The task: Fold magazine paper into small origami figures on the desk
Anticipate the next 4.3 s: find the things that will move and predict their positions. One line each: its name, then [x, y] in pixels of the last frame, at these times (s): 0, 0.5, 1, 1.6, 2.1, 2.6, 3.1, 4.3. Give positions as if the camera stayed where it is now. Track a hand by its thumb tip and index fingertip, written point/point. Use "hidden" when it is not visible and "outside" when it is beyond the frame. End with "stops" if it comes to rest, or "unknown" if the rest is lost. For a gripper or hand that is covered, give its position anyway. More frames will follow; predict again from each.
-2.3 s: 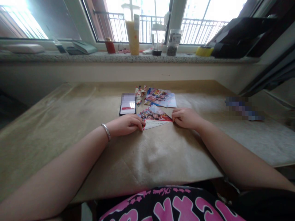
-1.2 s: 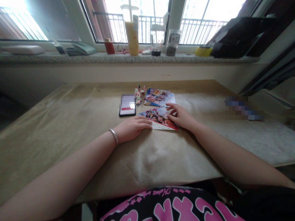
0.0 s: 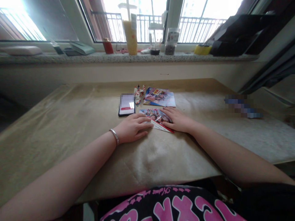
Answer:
left hand: [147, 132]/[153, 126] [144, 125]/[146, 124] [144, 125]/[150, 121] [146, 128]/[152, 127] [146, 128]/[153, 124] [147, 129]/[152, 125] [147, 131]/[152, 125] [146, 128]/[155, 126]
right hand: [162, 124]/[160, 110] [169, 121]/[162, 117] [166, 121]/[161, 121] [168, 125]/[164, 124] [167, 123]/[165, 123] [165, 121]/[165, 121] [165, 121]/[163, 121] [165, 128]/[164, 129]

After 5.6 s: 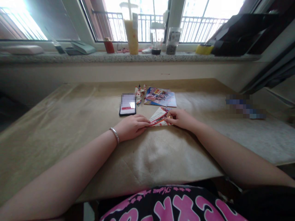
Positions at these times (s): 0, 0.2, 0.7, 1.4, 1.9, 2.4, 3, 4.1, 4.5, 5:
left hand: [146, 128]/[153, 126] [146, 128]/[152, 124] [146, 129]/[153, 124] [147, 127]/[154, 126] [147, 127]/[151, 126] [143, 129]/[146, 131] [144, 129]/[147, 126] [149, 130]/[154, 123] stops
right hand: [164, 119]/[168, 122] [165, 119]/[169, 120] [163, 117]/[167, 119] [163, 116]/[167, 118] [163, 115]/[167, 117] [163, 116]/[168, 117] [164, 115]/[169, 118] [164, 115]/[167, 117] [165, 115]/[167, 117] [159, 122]/[158, 121]

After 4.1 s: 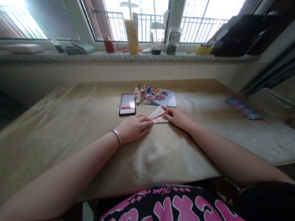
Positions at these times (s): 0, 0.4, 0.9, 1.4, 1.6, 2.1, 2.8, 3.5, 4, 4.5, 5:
left hand: [149, 130]/[154, 123] [148, 130]/[154, 124] [149, 130]/[154, 123] [145, 129]/[154, 123] [146, 128]/[153, 123] [148, 128]/[153, 123] [142, 128]/[148, 126] [138, 126]/[144, 128] [140, 125]/[144, 124] [142, 126]/[149, 125] [142, 127]/[147, 126]
right hand: [164, 116]/[167, 117] [165, 115]/[167, 118] [159, 123]/[158, 121] [159, 123]/[152, 123] stops

